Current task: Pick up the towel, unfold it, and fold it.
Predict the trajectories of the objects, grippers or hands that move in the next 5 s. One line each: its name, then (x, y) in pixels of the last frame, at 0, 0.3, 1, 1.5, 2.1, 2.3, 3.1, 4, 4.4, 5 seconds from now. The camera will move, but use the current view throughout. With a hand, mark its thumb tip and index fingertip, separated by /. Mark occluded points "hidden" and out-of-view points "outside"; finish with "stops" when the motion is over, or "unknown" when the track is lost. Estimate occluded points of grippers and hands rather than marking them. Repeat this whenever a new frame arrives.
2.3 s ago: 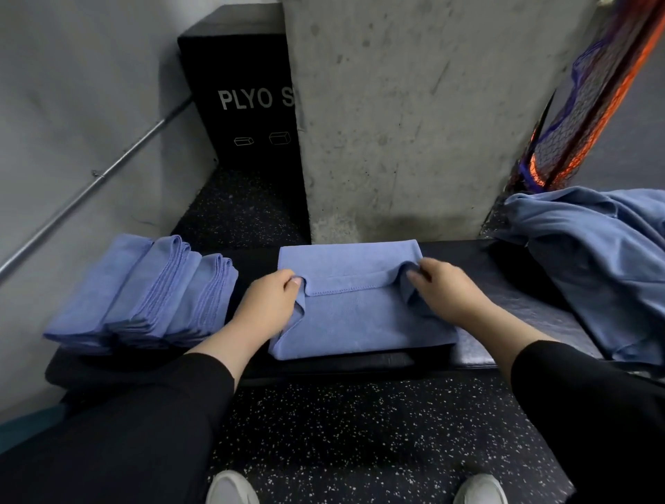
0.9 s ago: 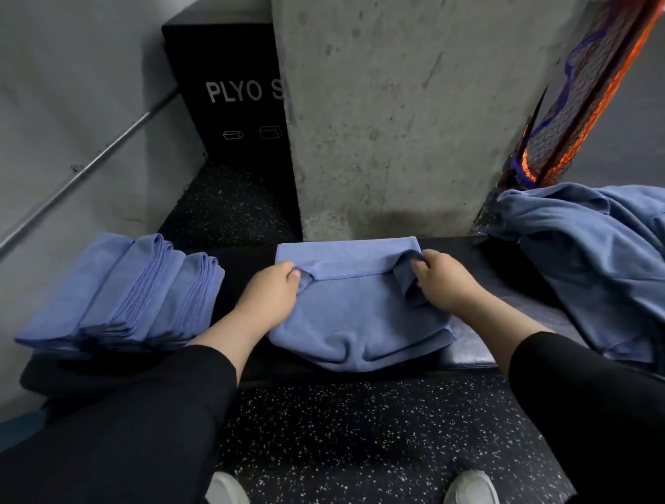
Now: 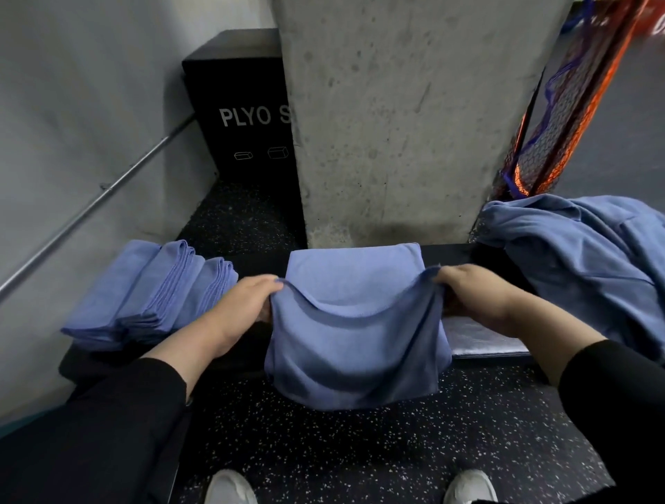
blue microfiber towel: (356, 327) (358, 318) (355, 333) (362, 326) (360, 332) (360, 325) (358, 312) (396, 319) (364, 288) (356, 301)
left hand: (280, 285)/(286, 298) (290, 251)/(293, 268) (292, 297)/(278, 314) (276, 241)/(279, 258) (284, 261)/(287, 255) (297, 262)/(300, 250) (267, 234)/(269, 241) (222, 204)/(234, 227) (271, 182)/(267, 174) (325, 294)/(319, 269)
right hand: (430, 278)/(423, 289) (422, 252)/(407, 261) (420, 297)/(426, 313) (431, 236)/(425, 247) (422, 267)/(426, 263) (408, 271)/(415, 252) (429, 242)/(451, 250) (536, 215)/(557, 217) (428, 195)/(450, 176) (371, 298)/(378, 268)

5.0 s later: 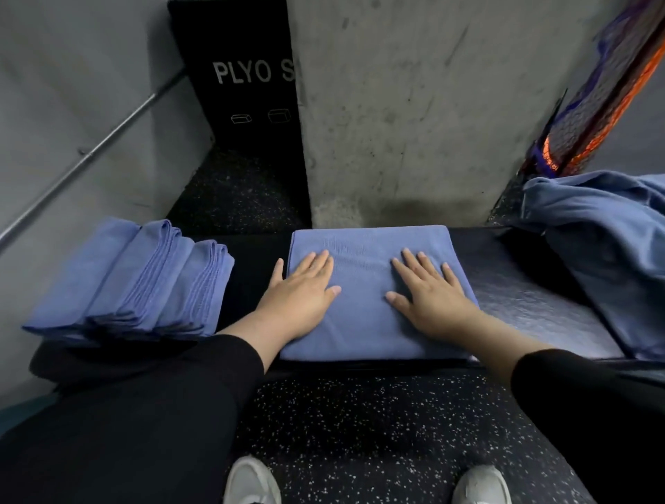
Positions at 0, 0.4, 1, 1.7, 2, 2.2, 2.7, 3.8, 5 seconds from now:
blue microfiber towel: (371, 293) (377, 290) (384, 291) (384, 293) (384, 294) (382, 290) (390, 334) (360, 291) (374, 295)
left hand: (334, 284)/(328, 254) (373, 324)/(375, 287) (401, 336)/(401, 298) (364, 366)/(366, 314) (320, 358)/(327, 318) (294, 349)/(307, 322) (279, 338)/(283, 357) (341, 281)/(339, 259) (340, 316)/(344, 317)
right hand: (388, 291)/(396, 255) (441, 281)/(451, 265) (468, 306)/(484, 313) (479, 357)/(468, 337) (482, 342)/(475, 340) (489, 335)/(478, 327) (506, 310)/(515, 333) (389, 253)/(392, 248) (389, 270)/(395, 280)

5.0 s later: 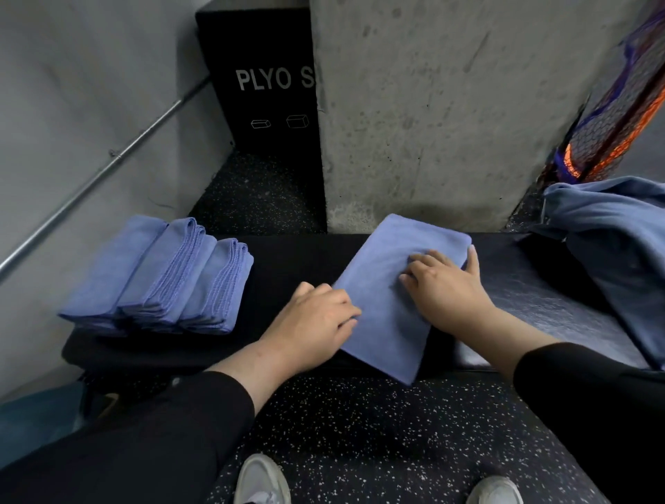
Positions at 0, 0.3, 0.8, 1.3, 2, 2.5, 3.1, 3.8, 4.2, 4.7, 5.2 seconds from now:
blue microfiber towel: (390, 296) (394, 290) (396, 277) (393, 302) (399, 292) (398, 296) (399, 292) (393, 290) (392, 291) (397, 297) (394, 297)
left hand: (355, 315)/(359, 317) (338, 332)/(347, 319) (352, 353)/(352, 316) (347, 308)/(335, 324) (363, 267)/(358, 238) (391, 295)/(391, 266) (383, 311)/(383, 272) (388, 328)/(389, 284) (391, 336)/(392, 285) (381, 308)/(370, 314) (382, 277)/(377, 259)
right hand: (404, 272)/(411, 282) (408, 324)/(401, 314) (413, 347)/(401, 331) (446, 307)/(448, 331) (438, 274)/(453, 283) (414, 303)/(414, 277) (460, 299)/(469, 316) (448, 308)/(460, 288) (432, 353)/(428, 304) (447, 328)/(458, 306) (441, 295)/(432, 287)

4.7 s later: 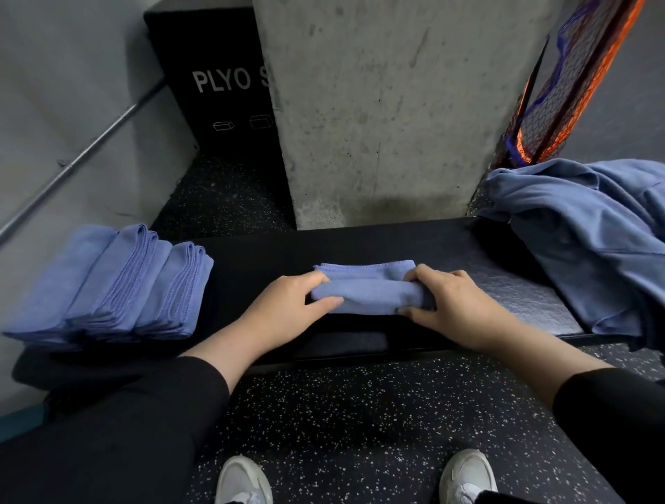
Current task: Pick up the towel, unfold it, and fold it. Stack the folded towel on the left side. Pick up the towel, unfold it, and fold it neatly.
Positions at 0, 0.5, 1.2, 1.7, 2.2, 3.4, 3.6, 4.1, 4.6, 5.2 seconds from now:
blue microfiber towel: (366, 288) (361, 286) (368, 273) (306, 256) (185, 237) (39, 252) (59, 261) stops
left hand: (336, 297)/(327, 304) (337, 268)/(332, 251) (339, 277)/(332, 266) (268, 273)/(264, 263) (125, 262)/(112, 249) outside (85, 226)/(88, 216) (391, 251)/(385, 240) (470, 264)/(462, 251) (459, 261)/(454, 251)
right hand: (399, 311)/(409, 290) (395, 281)/(386, 274) (396, 247)/(397, 248) (336, 234)/(332, 235) (208, 203)/(208, 209) (88, 172)/(103, 174) (168, 198)/(178, 192) (477, 262)/(484, 241) (596, 252)/(615, 232) (606, 216)/(605, 216)

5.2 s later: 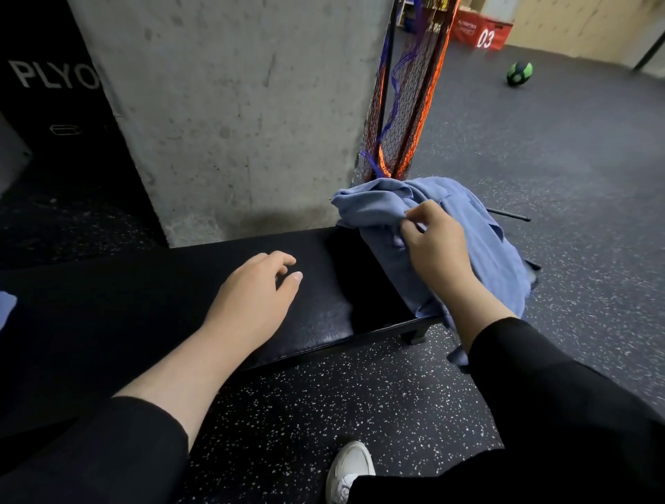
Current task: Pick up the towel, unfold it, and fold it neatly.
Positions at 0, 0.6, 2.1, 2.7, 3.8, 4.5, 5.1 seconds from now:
blue Yoga Fitness towel: (400, 213) (296, 300) (199, 294) (195, 296) (164, 271) (193, 258) (176, 148)
left hand: (296, 270)/(295, 261) (235, 246)/(248, 253) (153, 258)/(152, 276) (195, 268)/(197, 275) (58, 197)/(72, 212) (72, 226)/(92, 231) outside
right hand: (408, 223)/(408, 223) (270, 230)/(272, 236) (215, 290)/(227, 280) (206, 272)/(215, 274) (255, 265)/(256, 268) (289, 205)/(278, 208) (288, 103)/(278, 110)

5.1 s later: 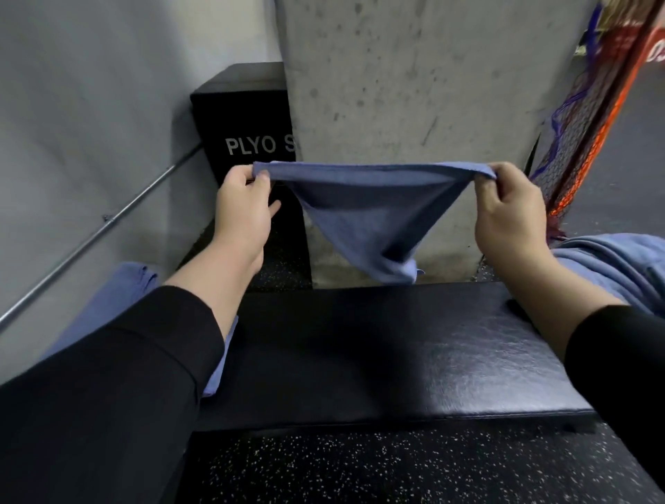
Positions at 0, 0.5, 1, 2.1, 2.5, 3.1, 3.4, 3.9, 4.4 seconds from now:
blue Yoga Fitness towel: (374, 213) (373, 309) (373, 337) (375, 345) (381, 368) (389, 359) (376, 348) (378, 372) (387, 389)
left hand: (259, 173)/(270, 169) (291, 287)/(294, 297) (297, 345)/(290, 359) (308, 316)/(305, 329) (304, 338)/(294, 353) (290, 300)/(298, 314) (304, 291)/(308, 302) (313, 325)/(300, 341) (300, 329)/(292, 342)
right hand: (489, 175)/(473, 180) (459, 300)/(470, 319) (455, 346)/(473, 362) (433, 307)/(446, 328) (439, 328)/(454, 349) (470, 281)/(463, 297) (442, 283)/(445, 304) (446, 322)/(453, 339) (464, 321)/(455, 336)

